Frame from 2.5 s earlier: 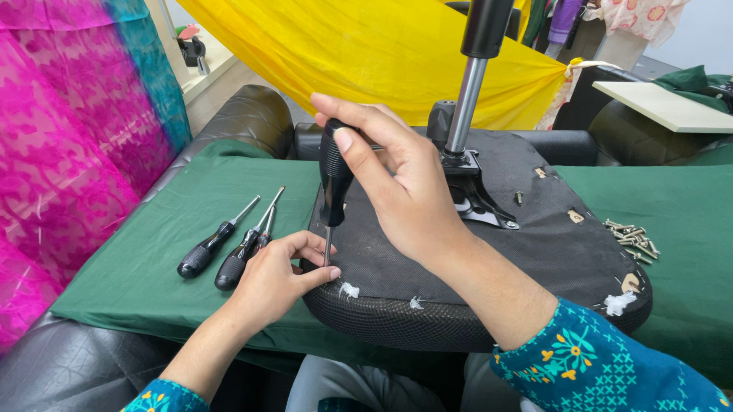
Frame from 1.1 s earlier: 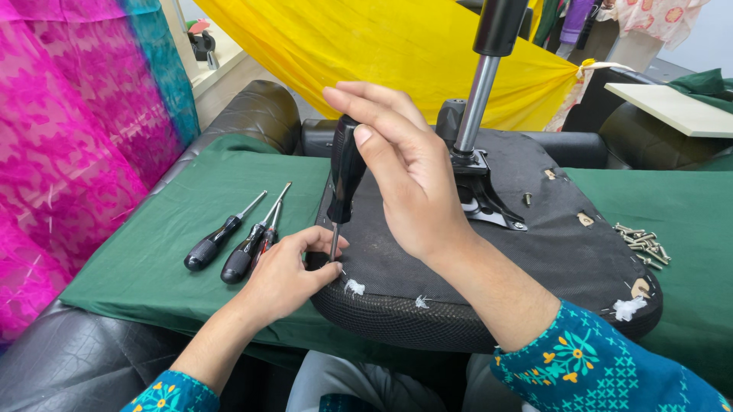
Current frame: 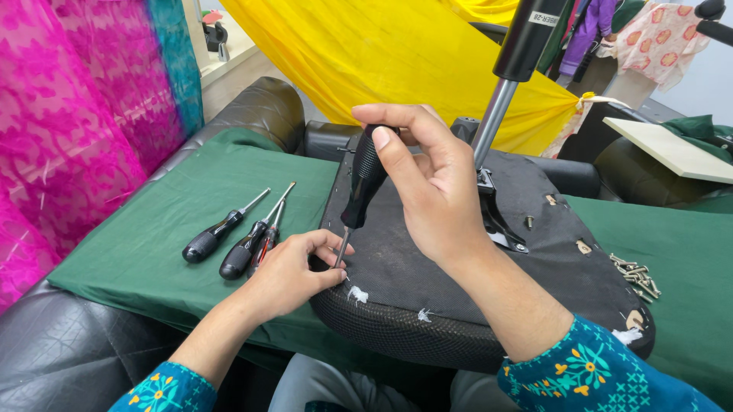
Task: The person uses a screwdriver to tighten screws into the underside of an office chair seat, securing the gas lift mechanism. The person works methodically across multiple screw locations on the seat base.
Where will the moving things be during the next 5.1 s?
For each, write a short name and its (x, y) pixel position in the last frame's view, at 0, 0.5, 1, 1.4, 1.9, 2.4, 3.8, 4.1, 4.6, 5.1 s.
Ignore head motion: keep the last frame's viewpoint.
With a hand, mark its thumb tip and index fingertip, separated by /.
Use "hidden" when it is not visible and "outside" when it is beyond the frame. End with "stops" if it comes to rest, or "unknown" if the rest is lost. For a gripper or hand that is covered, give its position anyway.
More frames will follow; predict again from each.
black-handled screwdriver: (361, 195) (364, 191) (370, 192) (369, 196) (368, 197) (365, 193) (343, 199) (292, 213) (367, 186) (374, 192)
left hand: (340, 278)/(346, 256) (347, 279)/(344, 249) (348, 277)/(347, 248) (346, 281)/(352, 256) (343, 282)/(347, 256) (344, 281)/(349, 257) (336, 284)/(350, 262) (346, 273)/(352, 237) (347, 276)/(337, 277) (343, 286)/(346, 273)
right hand: (379, 136)/(360, 114) (391, 128)/(367, 109) (374, 138)/(369, 115) (372, 137)/(367, 116) (372, 142)/(366, 122) (383, 136)/(363, 108) (387, 153)/(369, 119) (309, 238)/(294, 160) (364, 174)/(375, 98) (386, 147)/(374, 108)

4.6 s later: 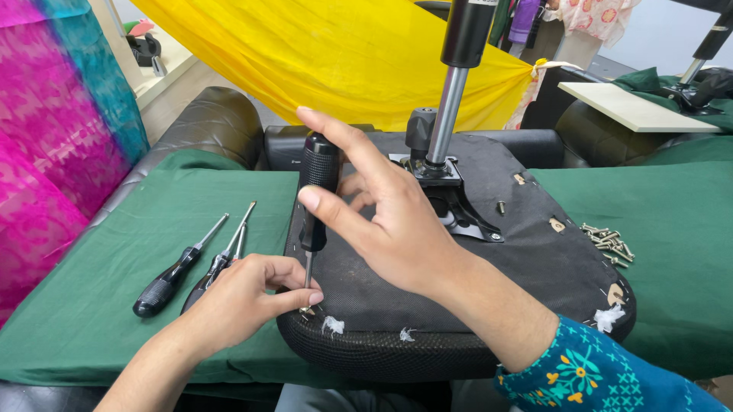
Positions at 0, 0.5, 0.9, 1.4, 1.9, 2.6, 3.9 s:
black-handled screwdriver: (315, 212) (323, 218) (326, 219) (343, 211) (333, 225) (317, 221) (316, 220)
left hand: (319, 299)/(310, 300) (317, 309)/(319, 294) (314, 309)/(309, 297) (332, 366)/(341, 255) (311, 218)/(320, 194) (370, 218)/(363, 203) (369, 217)/(362, 197)
right hand: (309, 199)/(307, 112) (326, 168)/(307, 124) (325, 164)/(313, 130) (342, 187)/(359, 119) (322, 210)/(329, 138) (345, 158)/(311, 124) (323, 158)/(305, 124)

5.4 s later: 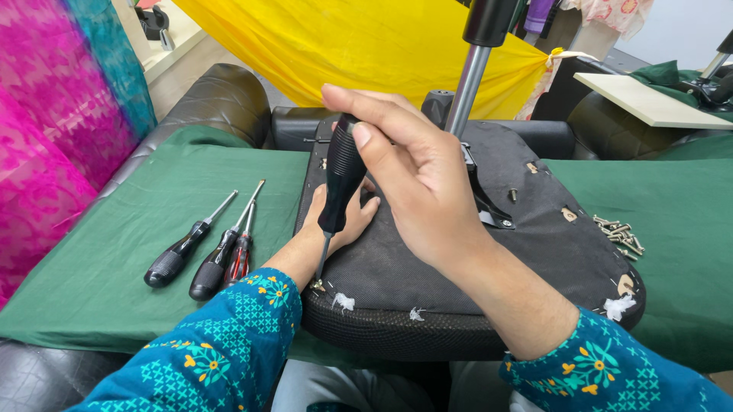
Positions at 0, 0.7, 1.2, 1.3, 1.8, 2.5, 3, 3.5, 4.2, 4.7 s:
left hand: (378, 200)/(369, 184) (379, 198)/(377, 166) (375, 199)/(370, 178) (372, 200)/(361, 186) (375, 200)/(369, 174) (374, 200)/(367, 180) (375, 197)/(367, 163) (375, 192)/(369, 156) (372, 202)/(362, 184) (372, 201)/(361, 184)
right hand: (361, 138)/(336, 102) (331, 151)/(319, 112) (332, 154)/(321, 114) (350, 139)/(319, 96) (330, 139)/(309, 108) (335, 137)/(313, 101) (324, 142)/(309, 92) (327, 151)/(313, 107) (360, 142)/(319, 106) (353, 137)/(329, 102)

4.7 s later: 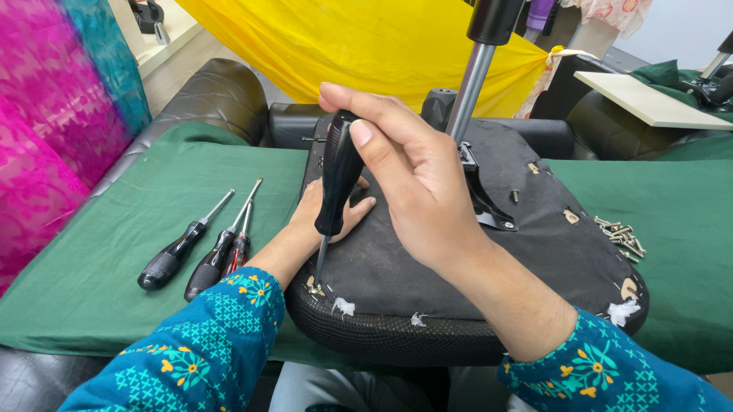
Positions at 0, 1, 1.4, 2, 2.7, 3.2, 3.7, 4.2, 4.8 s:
black-handled screwdriver: (334, 198) (339, 200) (340, 200) (431, 167) (641, 213) (638, 235) (617, 232) (653, 179) (599, 177)
small metal screw: hidden hidden hidden hidden hidden hidden hidden (598, 202) (567, 204)
left hand: (373, 201)/(362, 183) (373, 202)/(368, 170) (372, 201)/(365, 177) (368, 199)/(362, 182) (554, 265)/(572, 244) (584, 249)/(592, 226) (560, 230)/(559, 197) (563, 227)/(552, 200) (558, 216)/(551, 209)
right hand: (360, 137)/(335, 100) (359, 141)/(324, 89) (343, 149)/(328, 101) (492, 144)/(499, 139) (612, 232)/(612, 223) (601, 260)/(627, 264) (596, 262)/(609, 256) (600, 205)/(625, 200) (569, 201)/(585, 193)

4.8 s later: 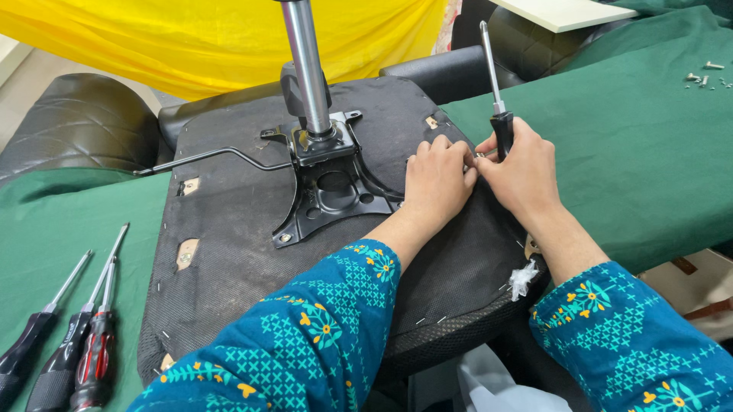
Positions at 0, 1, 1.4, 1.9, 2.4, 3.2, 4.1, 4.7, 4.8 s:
black-handled screwdriver: (502, 119) (513, 122) (529, 79) (532, 80) (533, 70) (522, 73) (513, 68) (494, 69) (488, 70)
right hand: (479, 153)/(492, 140) (507, 133)/(518, 125) (537, 54)/(571, 18) (530, 47)/outside (533, 34)/outside (515, 36)/outside outside outside outside

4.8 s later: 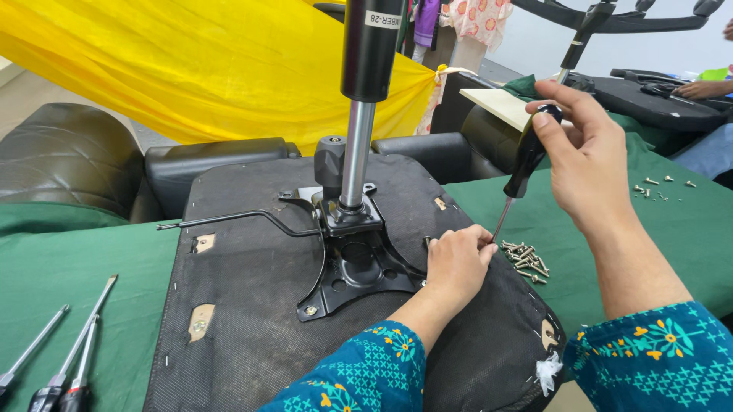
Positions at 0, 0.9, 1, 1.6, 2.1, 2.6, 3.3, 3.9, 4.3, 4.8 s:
black-handled screwdriver: (521, 175) (531, 175) (528, 175) (536, 178) (532, 176) (526, 176) (528, 176) (524, 177) (521, 179) (526, 175)
right hand: (538, 115)/(537, 85) (563, 118)/(547, 97) (546, 122)/(552, 94) (558, 123)/(555, 103) (552, 115)/(550, 100) (534, 113)/(537, 98) (553, 116)/(544, 96) (529, 117)/(535, 96) (540, 118)/(534, 101) (542, 119)/(544, 96)

